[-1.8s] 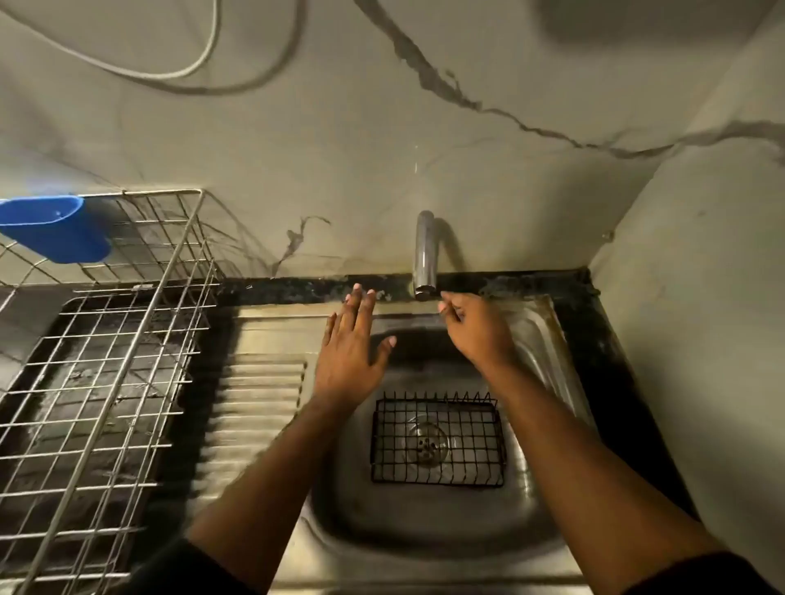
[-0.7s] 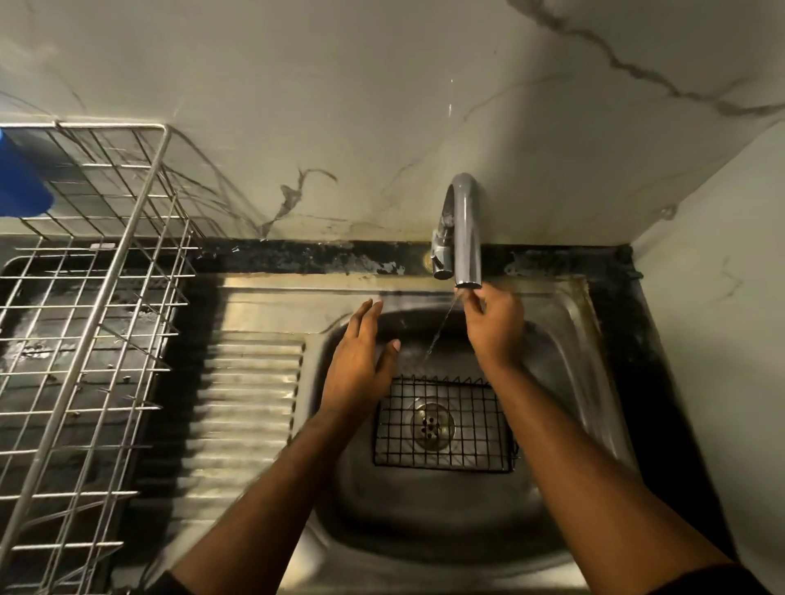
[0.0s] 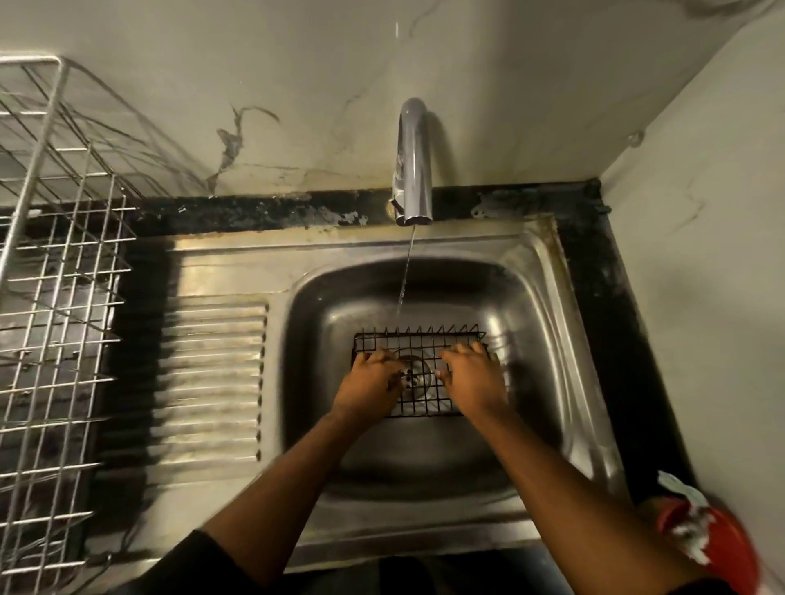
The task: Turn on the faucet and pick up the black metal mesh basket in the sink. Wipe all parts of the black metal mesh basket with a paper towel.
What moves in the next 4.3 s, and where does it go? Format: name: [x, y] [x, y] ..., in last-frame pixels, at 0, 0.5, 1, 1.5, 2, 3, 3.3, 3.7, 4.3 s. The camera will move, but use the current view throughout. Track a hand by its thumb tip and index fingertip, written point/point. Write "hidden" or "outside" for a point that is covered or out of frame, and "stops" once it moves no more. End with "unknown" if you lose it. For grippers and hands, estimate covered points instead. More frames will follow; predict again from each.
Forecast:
black wire mesh basket: [421, 371] [413, 350] [398, 333] [396, 341] [356, 332] [499, 365] [550, 395] [575, 406] [567, 407]
crumpled pale paper towel: [689, 518] [689, 518] [689, 518] [689, 518] [689, 518] [689, 518] [694, 513] [700, 508] [729, 499]
left hand: [404, 380]/[406, 362] [388, 365]/[389, 356] [378, 320]/[353, 299] [375, 324]/[369, 327] [335, 332]/[342, 325] [481, 362]/[487, 373] [541, 393]/[559, 408] [581, 403]/[592, 425] [569, 392]/[584, 416]
right hand: [436, 369]/[439, 349] [403, 340]/[415, 332] [410, 343]/[404, 336] [405, 328]/[387, 306] [405, 286]/[398, 275] [619, 404]/[613, 390] [706, 490]/[695, 468] [706, 558]/[706, 532] [727, 502]/[740, 486]

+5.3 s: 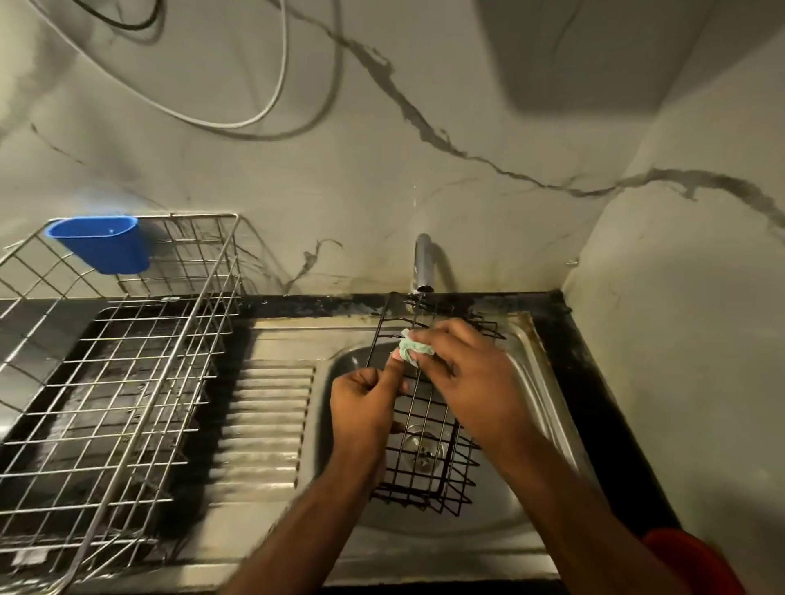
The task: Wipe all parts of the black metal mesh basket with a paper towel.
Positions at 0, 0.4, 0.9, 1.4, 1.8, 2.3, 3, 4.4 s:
black wire mesh basket: [427, 411] [417, 411] [412, 407] [415, 409] [419, 406] [408, 411] [393, 413] [360, 384]
crumpled pale paper towel: [413, 348] [441, 331] [409, 356] [410, 338] [465, 332] [434, 349] [389, 375] [404, 393]
left hand: [400, 351]/[410, 387] [395, 359]/[398, 403] [386, 351]/[393, 388] [391, 351]/[402, 378] [383, 350]/[397, 388] [367, 356]/[377, 381] [355, 353]/[373, 380] [342, 358]/[353, 367]
right hand: [418, 353]/[410, 327] [453, 332]/[447, 309] [415, 370]/[398, 345] [411, 369]/[393, 334] [477, 346]/[466, 319] [459, 360]/[440, 335] [405, 401]/[376, 377] [424, 395]/[395, 375]

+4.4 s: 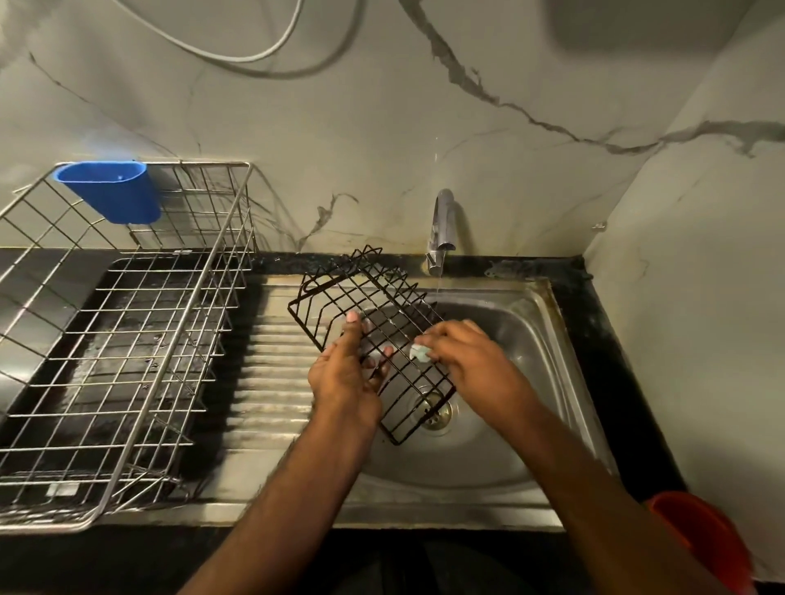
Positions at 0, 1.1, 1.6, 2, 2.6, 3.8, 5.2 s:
black wire mesh basket: [378, 341] [375, 337] [384, 342] [418, 371] [448, 387] [429, 365] [417, 348]
crumpled pale paper towel: [421, 352] [400, 346] [455, 312] [456, 327] [457, 326] [417, 311] [458, 308]
left hand: [361, 314]/[371, 323] [374, 332]/[363, 325] [372, 334]/[362, 326] [378, 325]/[393, 329] [440, 352]/[421, 387] [423, 339]/[436, 342] [392, 315]/[379, 360]
right hand: [443, 354]/[414, 333] [438, 370]/[405, 364] [478, 335]/[465, 318] [477, 339]/[471, 334] [477, 326]/[463, 321] [432, 350]/[410, 342] [484, 325]/[470, 302]

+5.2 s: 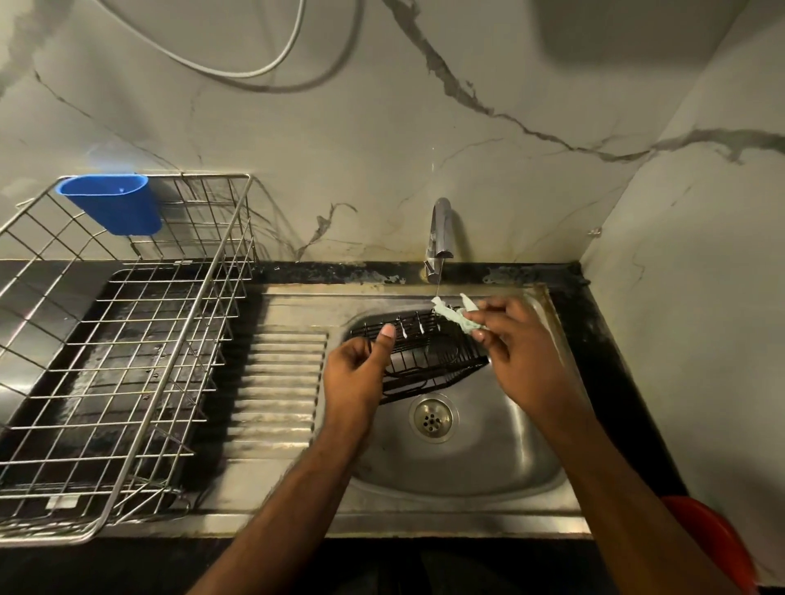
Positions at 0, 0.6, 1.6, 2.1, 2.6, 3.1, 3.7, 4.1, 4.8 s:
black wire mesh basket: [417, 356] [420, 351] [440, 374] [444, 376] [422, 347] [433, 354] [423, 344] [423, 338] [418, 343]
crumpled pale paper towel: [456, 315] [480, 321] [468, 343] [457, 343] [457, 330] [415, 319] [464, 310] [399, 308] [467, 314]
left hand: [392, 323]/[379, 368] [382, 319]/[381, 363] [422, 336]/[405, 374] [427, 337]/[425, 366] [377, 321]/[396, 352] [365, 329]/[385, 340] [361, 325]/[380, 337] [339, 327]/[358, 330] [343, 329]/[357, 339]
right hand: [483, 331]/[468, 309] [492, 320]/[491, 306] [456, 337]/[458, 317] [443, 340]/[439, 320] [460, 330]/[450, 308] [462, 343]/[420, 305] [450, 338]/[420, 293] [451, 352]/[401, 320] [453, 344]/[426, 301]

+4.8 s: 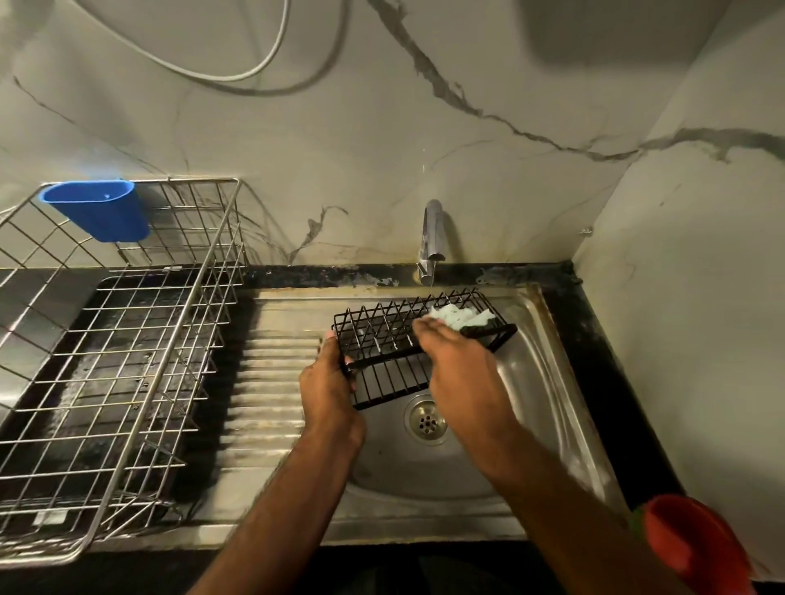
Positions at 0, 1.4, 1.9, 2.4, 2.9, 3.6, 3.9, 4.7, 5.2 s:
black wire mesh basket: [411, 347] [409, 346] [449, 352] [417, 343] [411, 338] [407, 337] [400, 340] [430, 367] [417, 359]
crumpled pale paper towel: [460, 318] [470, 324] [463, 323] [456, 322] [474, 304] [464, 343] [420, 349] [429, 323] [434, 308]
left hand: [336, 334]/[350, 344] [342, 324]/[341, 344] [361, 327]/[384, 353] [344, 333]/[346, 354] [331, 333]/[328, 345] [327, 335]/[336, 354] [328, 341]/[338, 357] [384, 328]/[377, 348] [371, 314]/[369, 349]
right hand: [446, 348]/[418, 305] [472, 328]/[470, 300] [416, 344]/[373, 312] [493, 328]/[470, 309] [496, 320]/[495, 276] [473, 342]/[448, 321] [431, 345]/[407, 335] [471, 329]/[456, 298] [429, 341]/[418, 328]

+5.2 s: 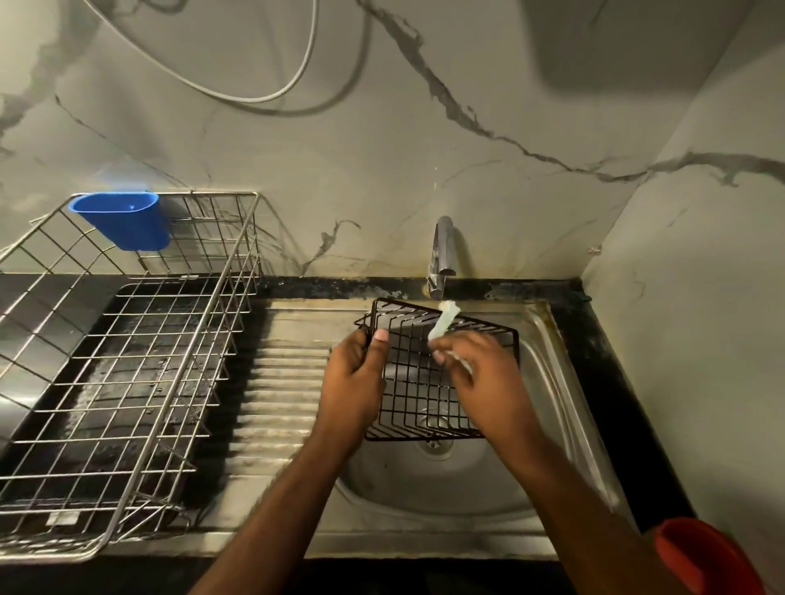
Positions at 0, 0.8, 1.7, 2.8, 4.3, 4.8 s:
black wire mesh basket: [427, 372] [415, 345] [438, 355] [430, 351] [435, 359] [478, 370]
crumpled pale paper towel: [444, 321] [387, 395] [404, 402] [419, 376] [448, 368] [426, 342]
left hand: [383, 326]/[380, 360] [348, 309]/[351, 359] [376, 318]/[372, 375] [361, 315]/[361, 372] [362, 314]/[371, 375] [395, 325]/[398, 388]
right hand: [439, 354]/[428, 341] [411, 401]/[387, 396] [422, 411]/[388, 414] [427, 362]/[412, 350] [425, 383]/[436, 360] [409, 353]/[400, 339]

